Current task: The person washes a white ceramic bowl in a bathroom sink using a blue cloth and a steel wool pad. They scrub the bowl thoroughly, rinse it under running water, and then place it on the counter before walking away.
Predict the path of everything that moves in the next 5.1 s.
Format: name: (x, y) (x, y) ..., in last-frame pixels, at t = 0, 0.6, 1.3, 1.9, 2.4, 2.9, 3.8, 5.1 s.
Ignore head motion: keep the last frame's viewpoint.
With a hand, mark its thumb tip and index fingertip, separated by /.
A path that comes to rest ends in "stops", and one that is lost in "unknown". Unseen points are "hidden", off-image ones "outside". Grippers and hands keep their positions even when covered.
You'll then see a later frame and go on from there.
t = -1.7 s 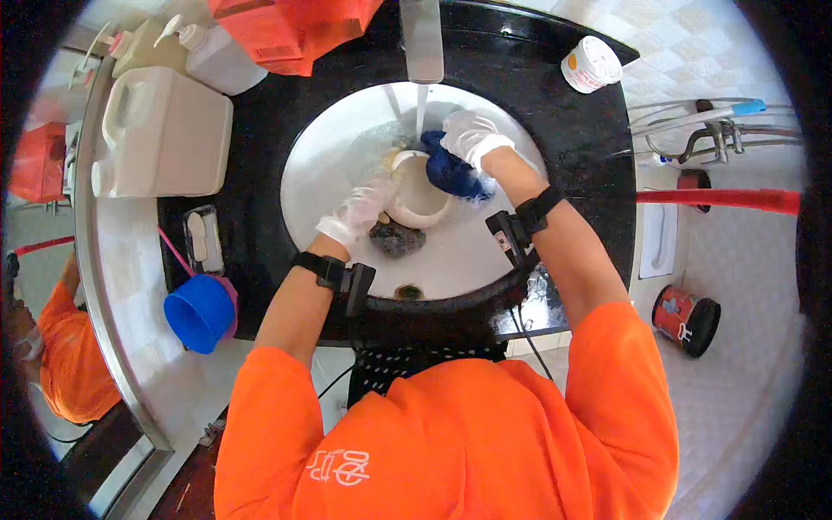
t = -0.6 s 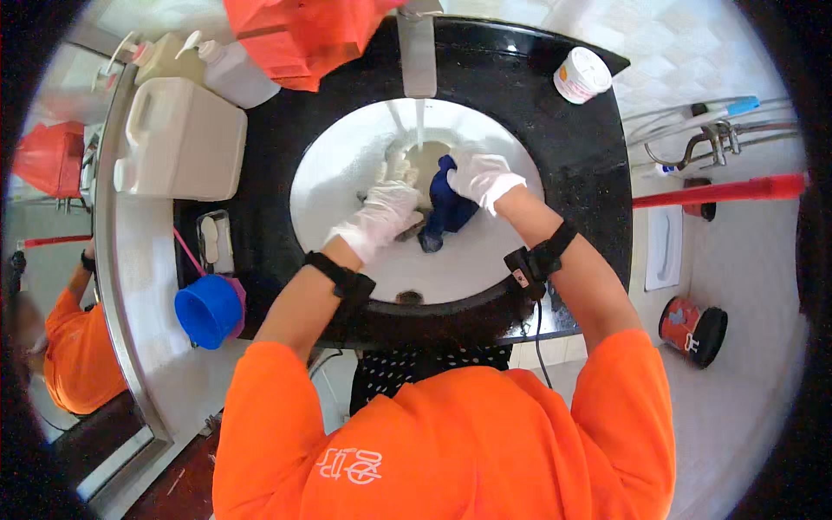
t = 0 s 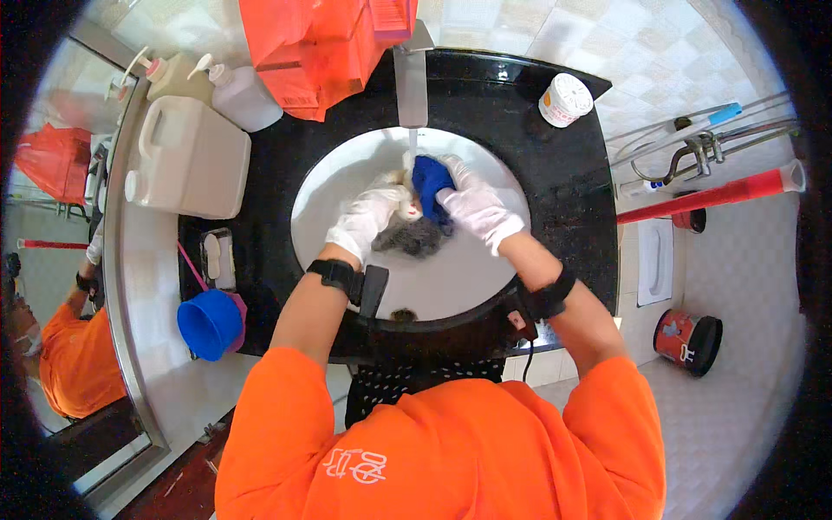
white ceramic bowl: (408, 205) (419, 189) (407, 168) (416, 197) (423, 207) (416, 177) (397, 174) (412, 187)
blue cloth: (432, 186) (445, 184) (440, 189) (410, 155) (438, 182) (438, 218) stops
left hand: (423, 201)/(424, 186) (399, 186)/(403, 174) (425, 162)/(425, 158) (398, 166)/(400, 157) (416, 182)/(416, 175) (413, 163)/(409, 150) (413, 203)/(407, 184) (386, 195)/(377, 183)
right hand: (446, 190)/(439, 162) (448, 201)/(442, 182) (445, 166)/(441, 163) (418, 163)/(413, 143) (407, 151)/(398, 155) (439, 169)/(412, 183) (422, 156)/(425, 177) (435, 179)/(437, 188)

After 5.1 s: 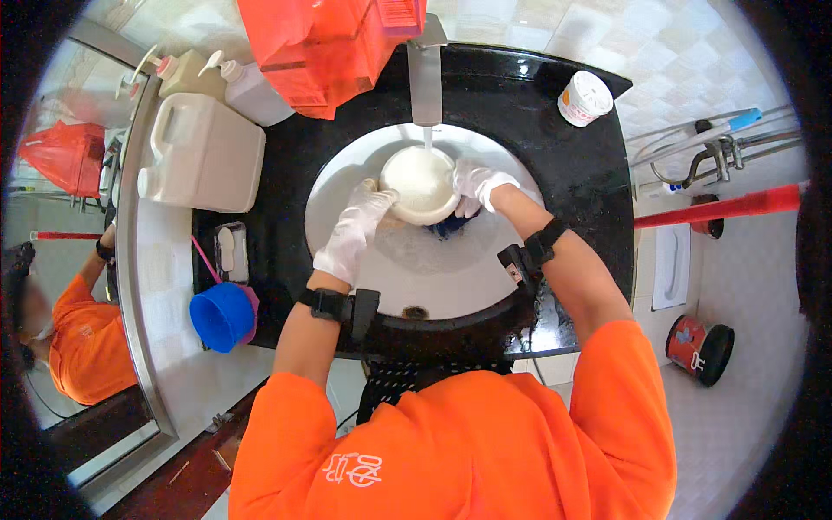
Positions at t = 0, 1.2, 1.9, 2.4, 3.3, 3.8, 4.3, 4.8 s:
white ceramic bowl: (420, 185) (446, 164) (418, 170) (444, 167) (418, 184) (410, 168) (408, 168) (437, 170)
left hand: (393, 193)/(385, 181) (415, 167)/(412, 152) (395, 188)/(391, 180) (423, 175)/(422, 170) (396, 187)/(393, 181) (410, 190)/(394, 163) (396, 198)/(394, 198) (414, 168)/(425, 169)
right hand: (443, 176)/(446, 184) (464, 153)/(478, 143) (442, 166)/(447, 181) (462, 169)/(478, 162) (445, 174)/(450, 170) (411, 137)/(399, 142) (412, 171)/(407, 165) (458, 131)/(439, 127)

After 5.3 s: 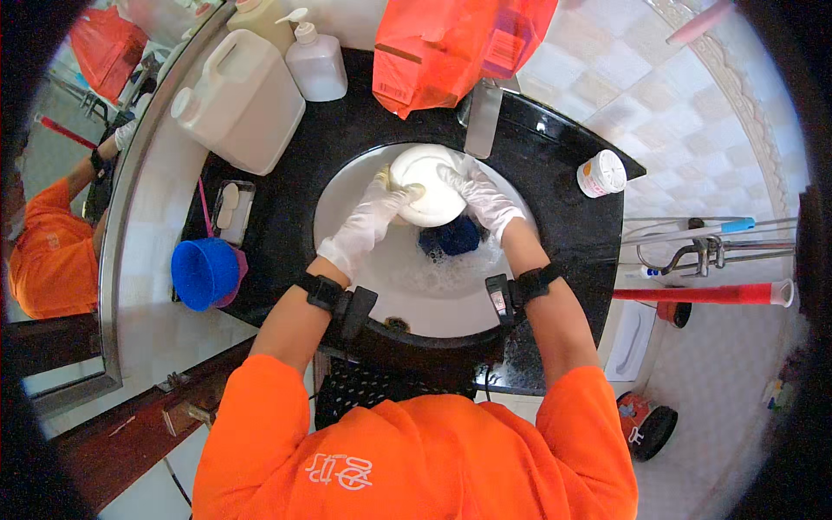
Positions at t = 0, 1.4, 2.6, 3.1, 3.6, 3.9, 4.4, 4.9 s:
white ceramic bowl: (428, 185) (437, 202) (451, 229) (565, 240) (585, 232) stops
blue cloth: (450, 237) (450, 237) (450, 237) (459, 234) (412, 207) (414, 211) (410, 183) (417, 192)
left hand: (423, 191)/(404, 162) (416, 200)/(417, 193) (426, 200)/(425, 203) (433, 232)/(440, 214) (391, 194)/(391, 170) (412, 207)/(398, 175) (382, 180)/(409, 177) (404, 177)/(417, 185)
right hand: (451, 172)/(450, 161) (429, 258)/(434, 233) (465, 234)/(460, 232) (574, 246)/(565, 241) (562, 240)/(573, 237) (505, 223)/(517, 199) (383, 191)/(417, 170) (416, 190)/(428, 171)

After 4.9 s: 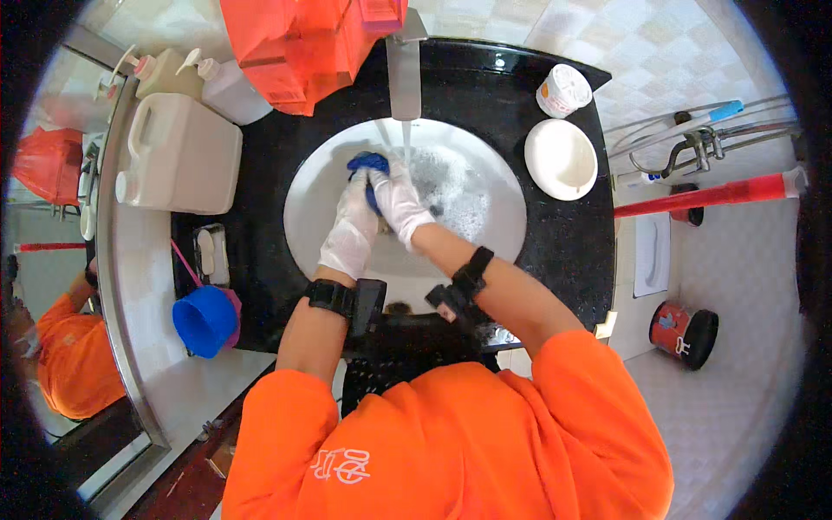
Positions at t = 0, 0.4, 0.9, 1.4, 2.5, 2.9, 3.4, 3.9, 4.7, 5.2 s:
white ceramic bowl: (560, 160) (560, 160) (560, 160) (560, 160) (567, 157) (514, 157) (384, 158) (380, 169) (405, 162) (447, 157)
blue cloth: (369, 175) (392, 203) (354, 202) (398, 197) (400, 205) stops
left hand: (357, 164)/(374, 166) (387, 202)/(372, 182) (345, 181)/(367, 180) (368, 159)/(370, 152) (381, 159)/(378, 152) (381, 181)/(381, 178) (371, 155)/(366, 152) (368, 183)/(371, 166) (394, 91)/(414, 39) (402, 88)/(423, 49)
right hand: (373, 171)/(379, 148) (411, 186)/(414, 160) (352, 193)/(357, 189) (388, 138)/(383, 141) (524, 175)/(536, 157) (503, 193)/(512, 168) (420, 145)/(404, 134) (406, 192)/(394, 166) (417, 188)/(417, 179) (474, 178)/(464, 172)

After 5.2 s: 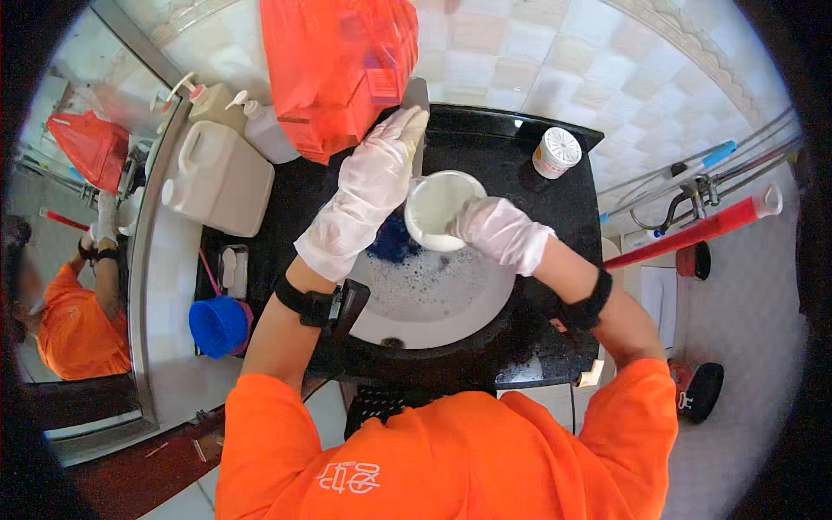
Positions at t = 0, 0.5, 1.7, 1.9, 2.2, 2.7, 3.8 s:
white ceramic bowl: (443, 211) (443, 232) (427, 290) (444, 295) (531, 342) (454, 449) (373, 441)
left hand: (409, 150)/(427, 117) (426, 244)/(417, 204) (400, 283)/(397, 272) (419, 284)/(416, 269) (452, 261)/(458, 229) (513, 215)/(529, 184) (573, 293)/(574, 285)
right hand: (469, 230)/(461, 225) (477, 257)/(446, 229) (451, 284)/(434, 283) (469, 299)/(455, 289) (564, 380)/(554, 351) (459, 466)/(450, 456) (354, 455)/(365, 443)

